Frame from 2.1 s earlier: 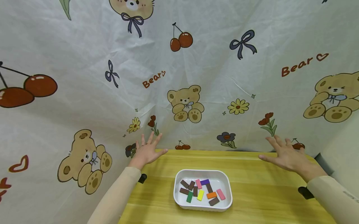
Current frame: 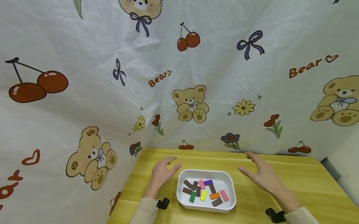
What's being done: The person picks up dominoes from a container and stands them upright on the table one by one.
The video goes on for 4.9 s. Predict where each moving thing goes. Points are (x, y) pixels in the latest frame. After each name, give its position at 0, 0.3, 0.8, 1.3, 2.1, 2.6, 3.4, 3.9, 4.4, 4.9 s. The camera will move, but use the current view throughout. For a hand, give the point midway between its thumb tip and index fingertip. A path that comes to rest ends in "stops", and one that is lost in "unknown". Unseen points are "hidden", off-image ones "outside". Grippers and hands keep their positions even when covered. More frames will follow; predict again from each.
left hand: (181, 161) (182, 162) (183, 168) (183, 172) (183, 175) (184, 176) (182, 173) (183, 177) stops
right hand: (246, 161) (245, 162) (235, 168) (224, 173) (218, 181) (219, 184) (222, 191) (222, 190) (222, 192) (221, 189)

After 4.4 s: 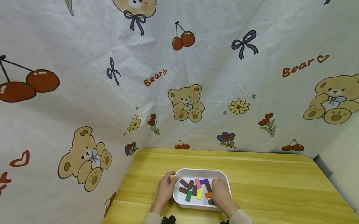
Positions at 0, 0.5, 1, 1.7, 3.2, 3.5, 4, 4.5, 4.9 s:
pink domino: hidden hidden (214, 184) (218, 182) (235, 179) (237, 181) stops
right hand: (218, 191) (217, 187) (216, 185) (217, 183) (235, 181) stops

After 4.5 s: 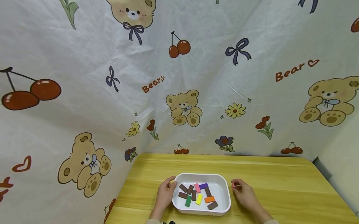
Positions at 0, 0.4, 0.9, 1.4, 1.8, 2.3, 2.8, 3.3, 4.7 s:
brown domino: (208, 192) (208, 192) (208, 192) (208, 192) (208, 192) (208, 192) (208, 192) (207, 189) (210, 184)
right hand: (235, 187) (235, 186) (232, 185) (222, 185) (214, 188) (210, 187) (209, 189) (210, 191) (210, 187)

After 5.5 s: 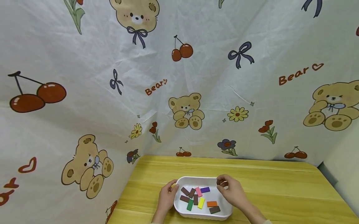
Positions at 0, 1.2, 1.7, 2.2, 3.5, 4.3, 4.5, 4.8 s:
brown domino: (223, 184) (245, 187) (243, 189) (241, 191) stops
right hand: (220, 186) (243, 187) (245, 191) (244, 193) (242, 189) (228, 190) (222, 191) (215, 192)

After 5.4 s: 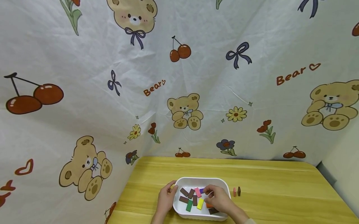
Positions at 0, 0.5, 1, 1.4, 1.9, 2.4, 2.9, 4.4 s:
orange domino: (209, 205) (209, 205) (209, 203) (208, 202) (209, 200) (209, 194) (214, 189) (242, 190)
right hand: (208, 199) (210, 203) (212, 203) (211, 203) (211, 203) (210, 196) (215, 192) (243, 191)

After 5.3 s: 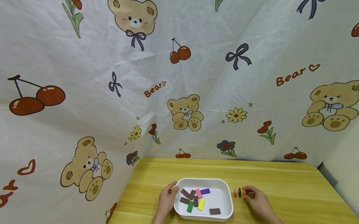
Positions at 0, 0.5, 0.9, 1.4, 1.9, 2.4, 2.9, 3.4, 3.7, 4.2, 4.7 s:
right hand: (247, 193) (246, 192) (247, 193) (248, 190) (239, 193) (226, 192) (214, 197) (212, 200) (210, 202) (212, 209) (214, 211)

